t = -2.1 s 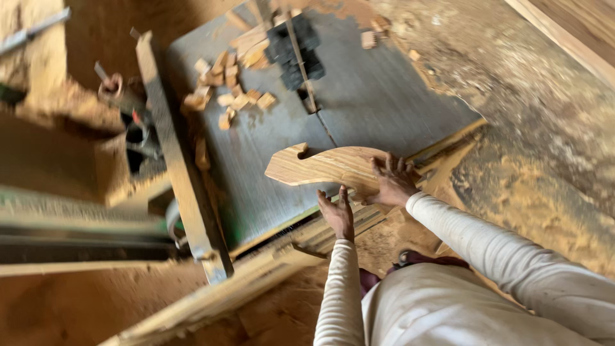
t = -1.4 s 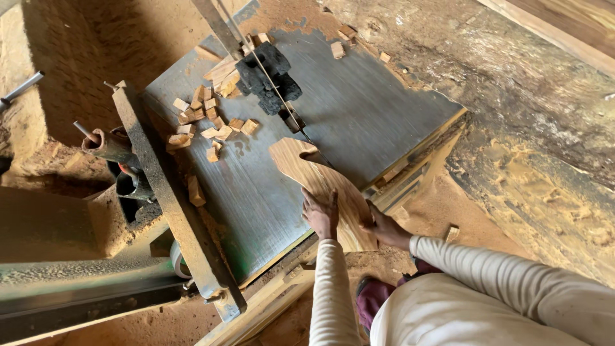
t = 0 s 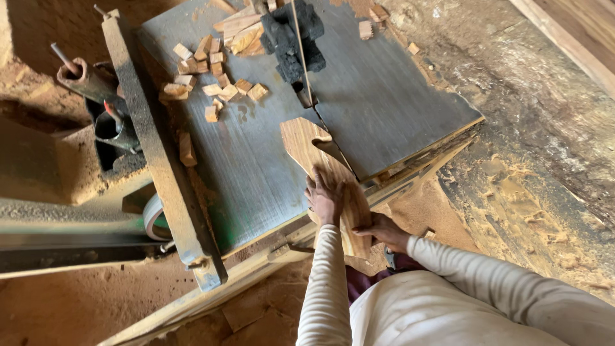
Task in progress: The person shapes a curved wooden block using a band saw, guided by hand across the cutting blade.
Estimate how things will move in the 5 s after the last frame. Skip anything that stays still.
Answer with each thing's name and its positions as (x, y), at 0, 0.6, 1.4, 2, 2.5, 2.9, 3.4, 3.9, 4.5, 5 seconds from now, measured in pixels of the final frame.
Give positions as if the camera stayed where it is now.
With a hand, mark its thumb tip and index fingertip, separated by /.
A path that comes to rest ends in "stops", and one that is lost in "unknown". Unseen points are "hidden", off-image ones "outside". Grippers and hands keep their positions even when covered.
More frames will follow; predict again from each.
curved wooden block: (332, 181) (358, 202) (379, 203) (351, 225) (340, 231) (338, 232) (342, 215) (346, 206) (348, 195) (349, 196)
left hand: (345, 180)/(310, 164) (316, 208)/(331, 191) (324, 216)/(338, 185) (318, 220)/(325, 204) (310, 218)/(321, 202) (306, 217)/(322, 199) (298, 198)/(304, 190) (314, 174)/(295, 177) (349, 184)/(313, 173) (348, 181)/(315, 170)
right hand: (356, 231)/(356, 222) (422, 238)/(423, 211) (461, 236)/(459, 205) (401, 220)/(381, 164) (356, 213)/(339, 180) (347, 222)/(332, 182) (397, 237)/(391, 203) (380, 250)/(377, 243) (374, 235)/(369, 231) (383, 239)/(385, 207)

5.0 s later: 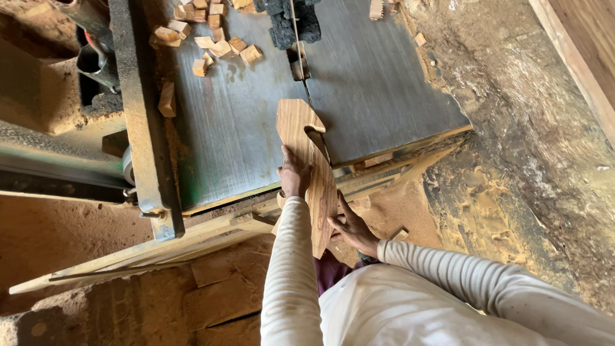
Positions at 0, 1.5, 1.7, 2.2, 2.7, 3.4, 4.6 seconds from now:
curved wooden block: (311, 173) (294, 137) stops
left hand: (316, 159)/(286, 142) (297, 128)/(275, 109) (298, 127)/(275, 107) (296, 126)/(275, 107) (296, 126)/(273, 106) (298, 127)/(274, 108) (300, 129)/(275, 110)
right hand: (330, 219)/(342, 191) (301, 176)/(319, 164) (300, 175)/(319, 163) (299, 175)/(318, 162) (301, 173)/(315, 164) stops

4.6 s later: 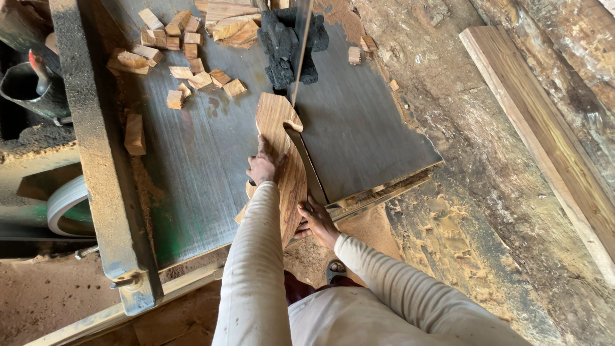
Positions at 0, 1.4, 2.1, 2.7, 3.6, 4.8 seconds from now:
curved wooden block: (284, 163) (285, 163) (286, 165) (286, 164) (288, 166) (296, 169)
right hand: (300, 205)/(304, 195) (301, 207)/(302, 202) (304, 206)/(304, 202) (307, 205)/(311, 197) (313, 202)/(316, 191) (322, 201)/(322, 192)

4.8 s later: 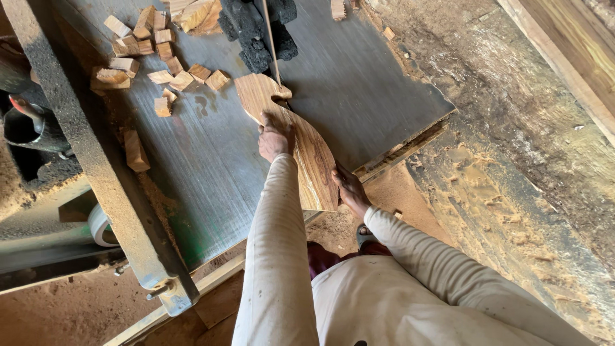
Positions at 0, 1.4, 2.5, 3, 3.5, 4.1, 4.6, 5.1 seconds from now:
curved wooden block: (299, 144) (301, 141) (299, 142) (301, 146) (305, 173) (361, 172) (354, 128) (300, 150)
left hand: (293, 124)/(258, 111) (294, 120)/(259, 113) (293, 122)/(260, 114) (294, 125)/(257, 122) (296, 154)/(257, 151) (362, 172)/(334, 149) (352, 187)/(323, 172) (331, 206)/(306, 194)
right hand: (332, 172)/(333, 161) (337, 176)/(341, 157) (336, 172)/(340, 154) (344, 167)/(350, 154) (352, 195)/(356, 177) (398, 209)/(399, 193) (389, 157)/(388, 149) (332, 176)/(339, 166)

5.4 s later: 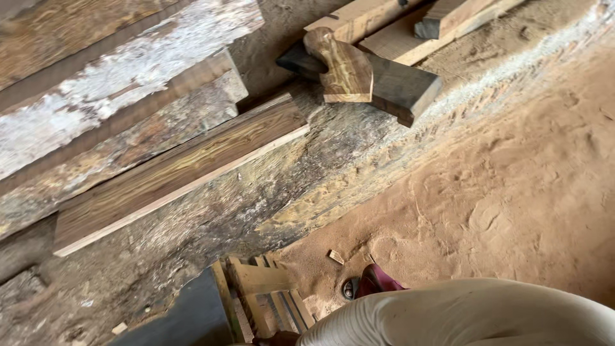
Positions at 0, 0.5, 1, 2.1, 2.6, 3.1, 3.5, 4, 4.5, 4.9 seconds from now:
curved wooden block: (258, 266) (292, 191) (283, 212) (283, 229) (279, 252) (263, 305) outside outside outside outside
left hand: (308, 280)/(288, 281) (319, 239)/(313, 231) (308, 252)/(300, 255) (322, 272)/(311, 276) (295, 277)/(274, 291) (283, 265)/(241, 295) (273, 317)/(221, 322) (236, 324)/outside outside/(179, 339) outside/(183, 324)
right hand: outside/(262, 335) (335, 219)/(341, 202) (324, 223)/(324, 216) (322, 209)/(318, 206) (327, 238)/(321, 234) (330, 315)/(324, 317) (329, 299)/(328, 299) (348, 268)/(349, 268) (350, 263)/(353, 263) (314, 244)/(308, 229)

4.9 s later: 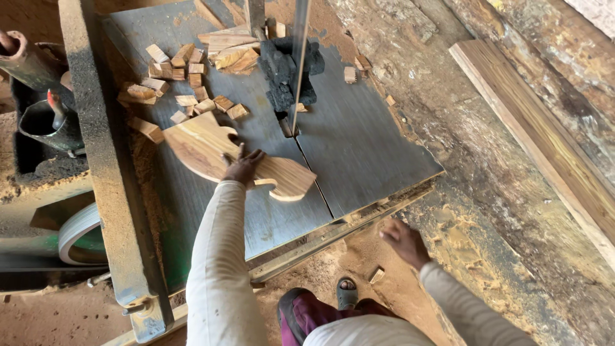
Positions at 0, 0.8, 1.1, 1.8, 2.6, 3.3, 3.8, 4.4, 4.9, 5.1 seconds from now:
curved wooden block: (234, 159) (242, 134) (244, 125) (245, 117) (244, 112) (241, 111) stops
left hand: (250, 185)/(265, 149) (256, 157)/(272, 134) (252, 145)/(271, 126) (251, 137)/(272, 118) (249, 130)/(272, 113) (246, 130)/(268, 115) (246, 128)/(267, 113) stops
right hand: (381, 234)/(388, 222) (360, 207)/(369, 170) (360, 208)/(368, 173) stops

